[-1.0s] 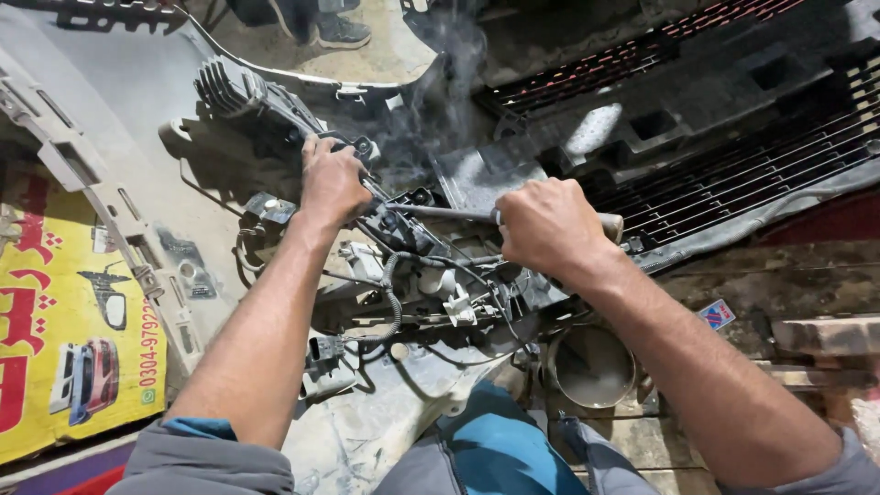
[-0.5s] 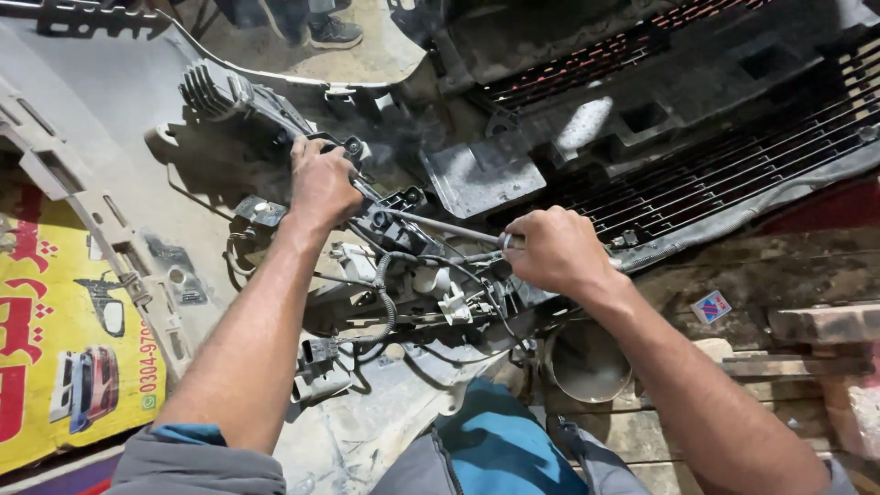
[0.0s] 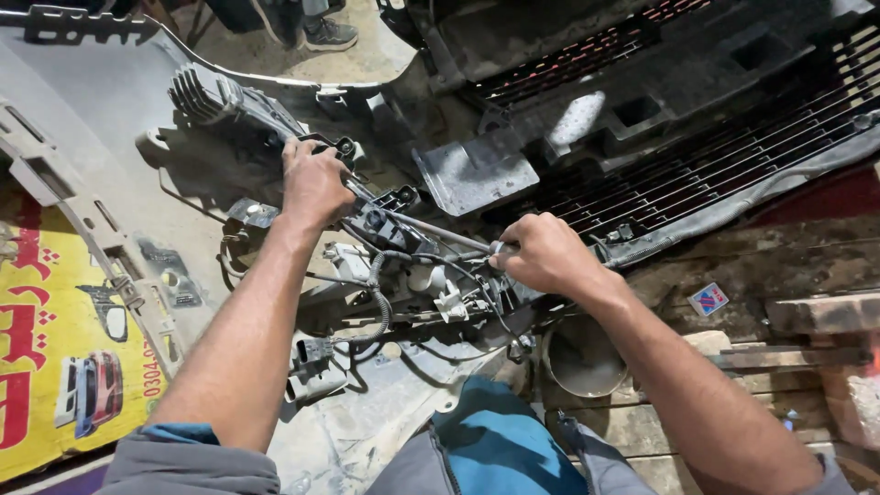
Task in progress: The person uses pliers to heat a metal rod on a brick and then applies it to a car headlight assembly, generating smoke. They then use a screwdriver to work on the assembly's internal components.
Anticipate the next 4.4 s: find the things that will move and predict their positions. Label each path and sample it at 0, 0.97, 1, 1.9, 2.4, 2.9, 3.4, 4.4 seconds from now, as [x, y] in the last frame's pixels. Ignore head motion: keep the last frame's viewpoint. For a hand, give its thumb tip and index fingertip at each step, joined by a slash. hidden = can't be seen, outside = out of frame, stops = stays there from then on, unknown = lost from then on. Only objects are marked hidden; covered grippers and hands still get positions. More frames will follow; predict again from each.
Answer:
right hand: [493, 265]/[494, 248] [494, 254]/[493, 241] [494, 255]/[494, 242] [494, 254]/[505, 258] [488, 261]/[510, 267] [500, 251]/[502, 256] [498, 251]/[489, 233] [503, 258]/[506, 255]

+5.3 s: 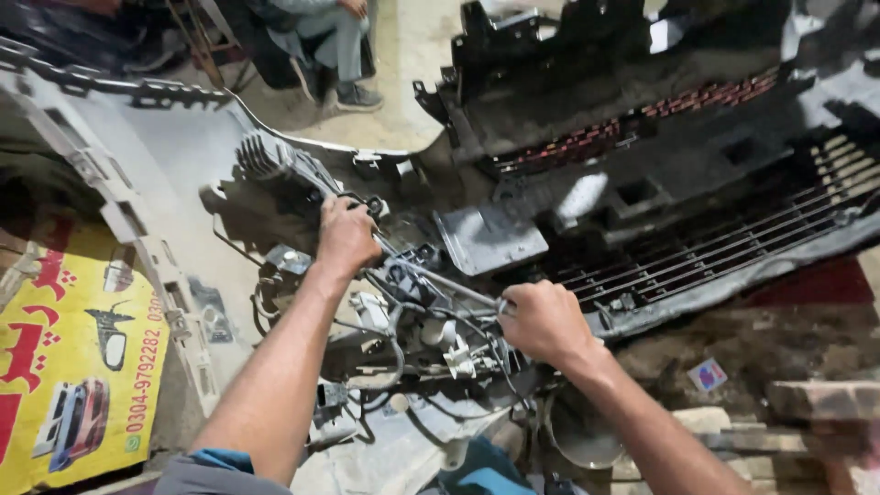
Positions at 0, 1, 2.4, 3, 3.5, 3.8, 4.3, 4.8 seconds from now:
metal rod tool with wooden handle: [487, 300] [482, 312] [495, 308] [496, 314] [508, 326] [529, 314] [663, 312] [808, 465]
car headlight assembly: [371, 252] [371, 253] [372, 254] [370, 255] [372, 255] [370, 254] [385, 250] [388, 264]
left hand: [368, 239]/[374, 237] [369, 243]/[374, 236] [369, 241]/[374, 238] [368, 240]/[376, 238] [368, 238]/[375, 236] [367, 239]/[376, 237] [415, 234]/[394, 233] [423, 253]/[412, 243]
right hand: [510, 317]/[506, 305] [498, 332]/[496, 312] [512, 333]/[515, 312] [511, 337]/[512, 314] [522, 346]/[521, 325] [544, 338]/[546, 318] [652, 340]/[668, 338] [784, 467]/[796, 493]

